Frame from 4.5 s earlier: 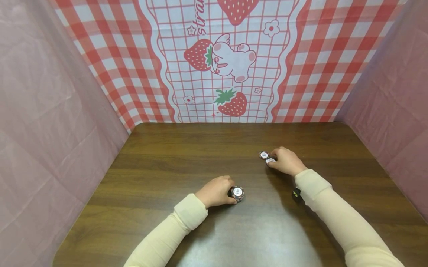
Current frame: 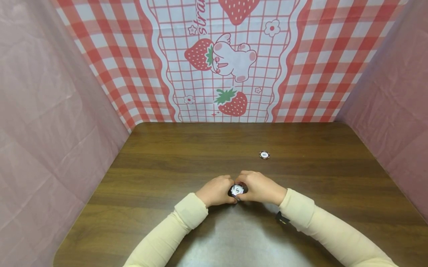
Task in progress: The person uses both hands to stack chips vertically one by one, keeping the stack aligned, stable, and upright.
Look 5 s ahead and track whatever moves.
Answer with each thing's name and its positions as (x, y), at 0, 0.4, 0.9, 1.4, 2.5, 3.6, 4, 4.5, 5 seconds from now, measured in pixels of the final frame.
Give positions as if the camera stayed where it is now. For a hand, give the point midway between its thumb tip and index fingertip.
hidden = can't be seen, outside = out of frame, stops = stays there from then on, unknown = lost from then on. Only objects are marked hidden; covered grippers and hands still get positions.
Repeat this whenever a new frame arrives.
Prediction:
black-rimmed poker chip: (264, 155) (264, 155) (264, 155) (264, 155) (264, 155) (264, 154) (264, 155) (263, 156) (255, 162)
right hand: (240, 191) (241, 191) (241, 191) (248, 172) (269, 158) (269, 157) (270, 157) (269, 158) (259, 163)

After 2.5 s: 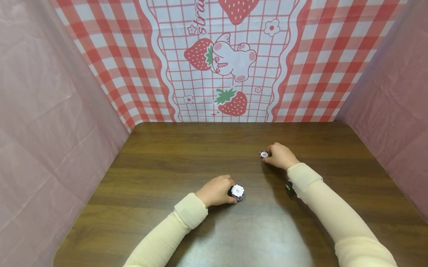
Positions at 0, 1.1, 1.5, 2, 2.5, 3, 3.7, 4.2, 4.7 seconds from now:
black-rimmed poker chip: (264, 154) (264, 154) (264, 155) (263, 156) (255, 162) (246, 174) (239, 187) (238, 190) hidden
right hand: (269, 158) (269, 156) (270, 157) (269, 158) (259, 163) (249, 175) (243, 188) (242, 191) unknown

